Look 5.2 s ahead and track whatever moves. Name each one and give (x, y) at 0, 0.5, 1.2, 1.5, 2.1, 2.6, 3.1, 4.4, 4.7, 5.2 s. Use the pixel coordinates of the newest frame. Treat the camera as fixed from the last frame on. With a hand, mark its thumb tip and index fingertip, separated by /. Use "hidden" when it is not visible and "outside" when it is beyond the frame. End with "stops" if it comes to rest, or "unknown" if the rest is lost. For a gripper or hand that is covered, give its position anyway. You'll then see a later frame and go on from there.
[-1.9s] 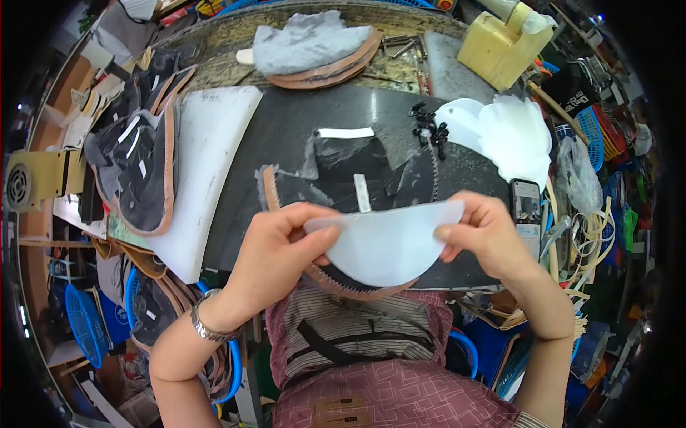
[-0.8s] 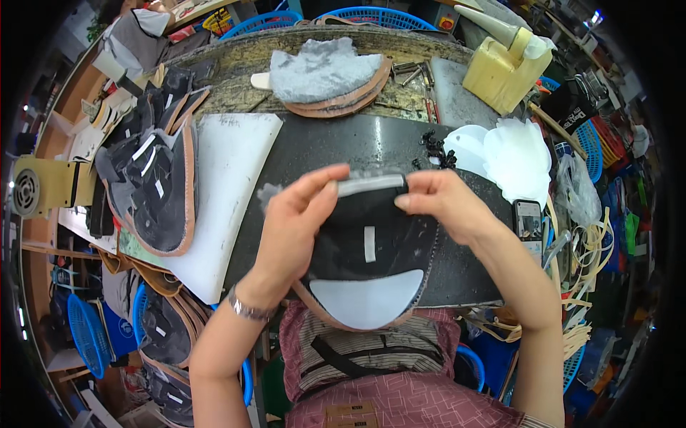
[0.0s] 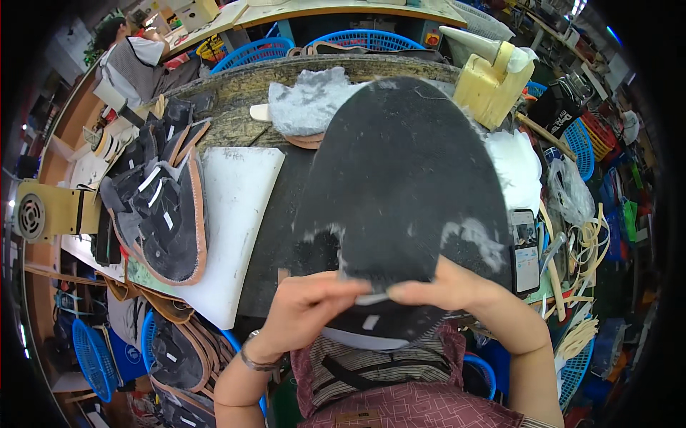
black shoe upper with fluffy grey lining: (391, 246) (390, 265) (374, 307) (362, 316) (354, 289) (361, 301) (355, 306) (374, 314) (366, 323) (368, 329)
left hand: (350, 301)/(364, 284) (336, 259)/(334, 247) (340, 271)/(348, 252) (323, 263)/(350, 254) (362, 249)/(374, 234) (372, 262)/(376, 233) (372, 286)/(379, 247) (376, 269)/(381, 266) (386, 283)/(392, 274) (389, 290)/(386, 276)
right hand: (392, 295)/(377, 258) (390, 266)/(385, 239) (395, 272)/(389, 257) (411, 283)/(393, 260) (407, 333)/(389, 319) (407, 342)/(387, 328) (391, 344)/(377, 319) (407, 275)/(400, 263) (401, 283)/(401, 272) (401, 284)/(396, 272)

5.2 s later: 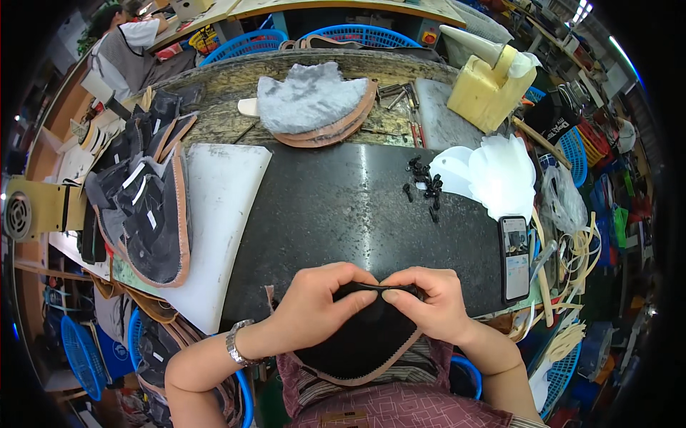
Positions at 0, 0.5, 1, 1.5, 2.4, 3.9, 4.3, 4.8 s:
black shoe upper with fluffy grey lining: (354, 337) (358, 251) (316, 98) stops
black shoe upper with smooth grey lining: (145, 219) (145, 219) (159, 222) (334, 283) (362, 273) (362, 273) (364, 271) (363, 298)
white half-moon toe stiffener: hidden hidden hidden (494, 175) (376, 315) (356, 319) (365, 320) (363, 338)
left hand: (375, 300)/(372, 284) (265, 199)/(257, 183) (144, 208)/(139, 198) (251, 203)/(238, 178) (334, 303)/(312, 246) (217, 318)/(211, 321) (287, 372)/(288, 344) (339, 257)/(338, 224)
right hand: (388, 293)/(383, 281) (397, 297)/(401, 246) (301, 196)/(294, 163) (506, 188)/(503, 176) (427, 300)/(428, 296) (383, 351)/(374, 332) (393, 228)/(405, 228) (395, 256)/(386, 252)

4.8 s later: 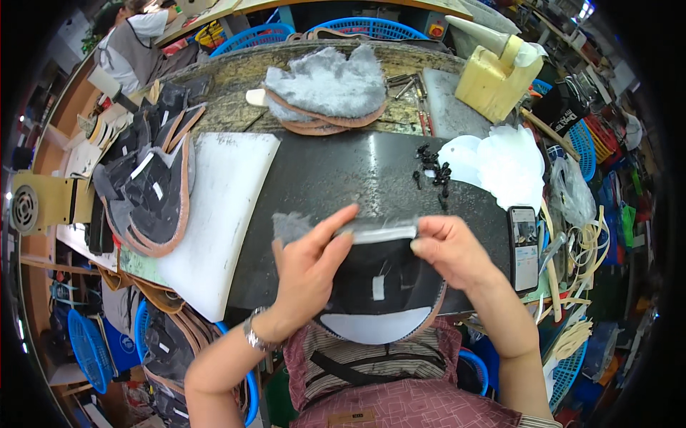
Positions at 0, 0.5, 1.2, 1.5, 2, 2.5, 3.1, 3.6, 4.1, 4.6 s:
black shoe upper with smooth grey lining: (377, 280) (397, 277) (402, 262) (377, 298) (383, 288) (384, 293) (380, 287) (394, 278) (338, 82) (345, 90)
white half-moon toe stiffener: (375, 325) (405, 326) (393, 337) hidden hidden hidden hidden hidden hidden hidden
black shoe upper with dark grey fur lining: (150, 195) (150, 195) (150, 195) (150, 195) (150, 195) (150, 195) (150, 195) (150, 195) (156, 193) (348, 250)
left hand: (351, 241)/(351, 207) (358, 306)/(378, 290) (359, 249)/(355, 225) (357, 245)/(365, 228) (359, 255)/(371, 237) (370, 245)/(367, 228) (384, 254)/(386, 219) (388, 280)/(396, 244) (143, 190)/(132, 177) (295, 174)/(296, 145)
right hand: (408, 241)/(399, 237) (416, 268)/(404, 263) (402, 257)/(387, 240) (409, 249)/(402, 230) (405, 259)/(403, 245) (441, 286)/(413, 246) (437, 311)/(417, 298) (399, 343)/(378, 334) (351, 148)/(334, 107) (523, 171)/(522, 167)

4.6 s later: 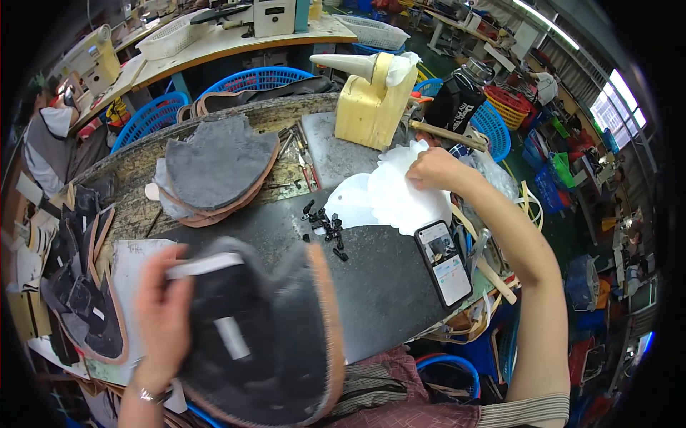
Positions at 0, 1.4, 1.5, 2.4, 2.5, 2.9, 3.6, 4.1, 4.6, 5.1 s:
black shoe upper with dark grey fur lining: (255, 334) (261, 335) (261, 335) (261, 335) (261, 335) (261, 335) (261, 335) (273, 316) (272, 357) (288, 319)
white half-moon toe stiffener: (405, 190) (281, 317) (282, 317) (283, 327) (285, 328) (285, 318) (288, 358) (292, 363) (276, 394) (318, 388)
left hand: (186, 283)/(178, 255) (291, 385)/(294, 378) (293, 386)/(295, 379) (288, 390)/(292, 377) (296, 389)/(296, 382) outside (249, 365)/(229, 329) (231, 279)/(220, 258) (238, 357)/(237, 334) (240, 318)/(227, 295)
right hand: (422, 183)/(420, 179) (323, 305)/(318, 305) (322, 305)/(316, 305) (327, 310)/(322, 306) (324, 311)/(320, 307) (331, 304)/(325, 301) (324, 332)/(329, 328) (267, 266)/(288, 265) (301, 319)/(288, 315) (298, 313)/(279, 303)

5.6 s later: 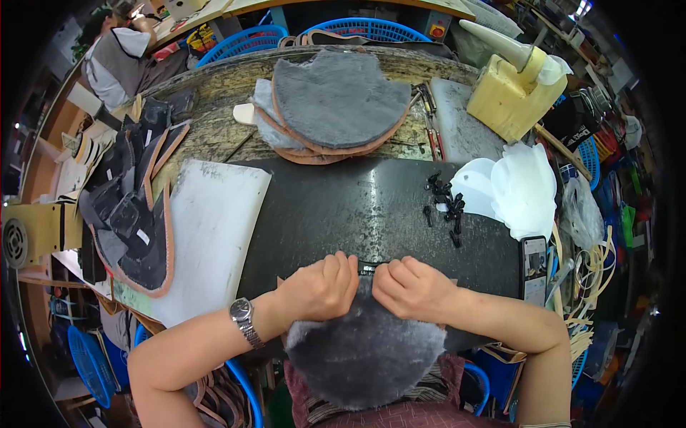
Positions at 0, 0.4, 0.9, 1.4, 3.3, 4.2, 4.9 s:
black shoe upper with dark grey fur lining: (364, 342) (361, 343) (357, 333) (371, 333) (343, 94) stops
black shoe upper with tan trim: (133, 241) (133, 241) (133, 241) (133, 241) hidden (154, 298) (93, 260)
white cutting board: (209, 238) (209, 238) (209, 238) (209, 238) (209, 238) (209, 238) (210, 259)
left hand: (336, 276)/(348, 258) (332, 286)/(353, 265) (360, 277)/(383, 255) (389, 339)/(390, 284) unknown
right hand: (391, 289)/(387, 277) (411, 310)/(391, 278) (425, 356)/(402, 344) (437, 341)/(416, 333) (536, 197)/(538, 177) (537, 189)/(533, 173) (401, 109)/(409, 121)

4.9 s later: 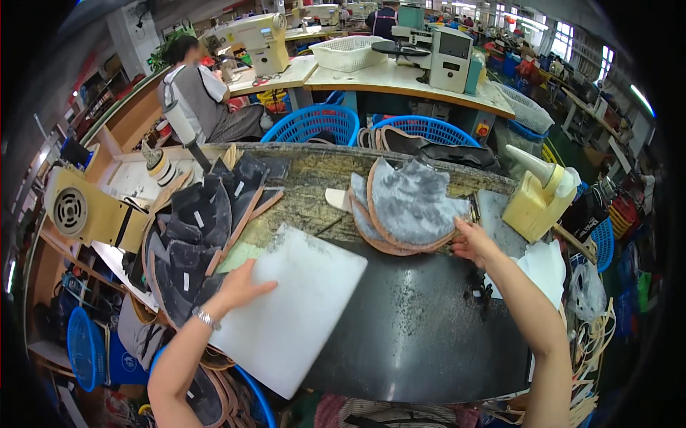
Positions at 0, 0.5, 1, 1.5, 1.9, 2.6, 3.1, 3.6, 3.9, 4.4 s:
white cutting board: (289, 308) (353, 343) (353, 343) (353, 343) (353, 343) (353, 343) (373, 333) (361, 287) stops
stack of fur-lined shoe uppers: (407, 210) (412, 210) (322, 177) (226, 263) (223, 265) (223, 274) stops
hammer with wooden handle: (575, 243) (575, 243) (575, 243) (575, 243) (575, 243) (601, 219) (421, 335) (418, 326) (464, 266) (422, 352)
black shoe upper with tan trim: hidden hidden hidden (240, 259) (239, 268) (240, 274) (240, 274) (268, 260) (366, 364) (358, 359)
thin dark metal punch: (328, 226) (328, 226) (328, 226) (328, 226) (328, 226) (328, 226) (328, 226) (328, 226) (328, 226) (318, 197)
left hand: (277, 287)/(257, 262) (393, 251)/(379, 210) (280, 192)/(307, 187) (243, 327)/(227, 276) (227, 327)/(229, 303) (238, 341)/(237, 320) (341, 422)/(356, 398) (259, 319)/(258, 318) (374, 335)/(369, 330) (323, 203)/(323, 203)
right hand: (455, 216)/(458, 224) (445, 206)/(438, 206) (302, 236)/(317, 179) (243, 296)/(237, 279) (539, 264)/(540, 252) (593, 223)/(595, 225) (429, 341)/(429, 331) (423, 337)/(417, 319) (448, 292)/(448, 285) (423, 370)/(415, 344)

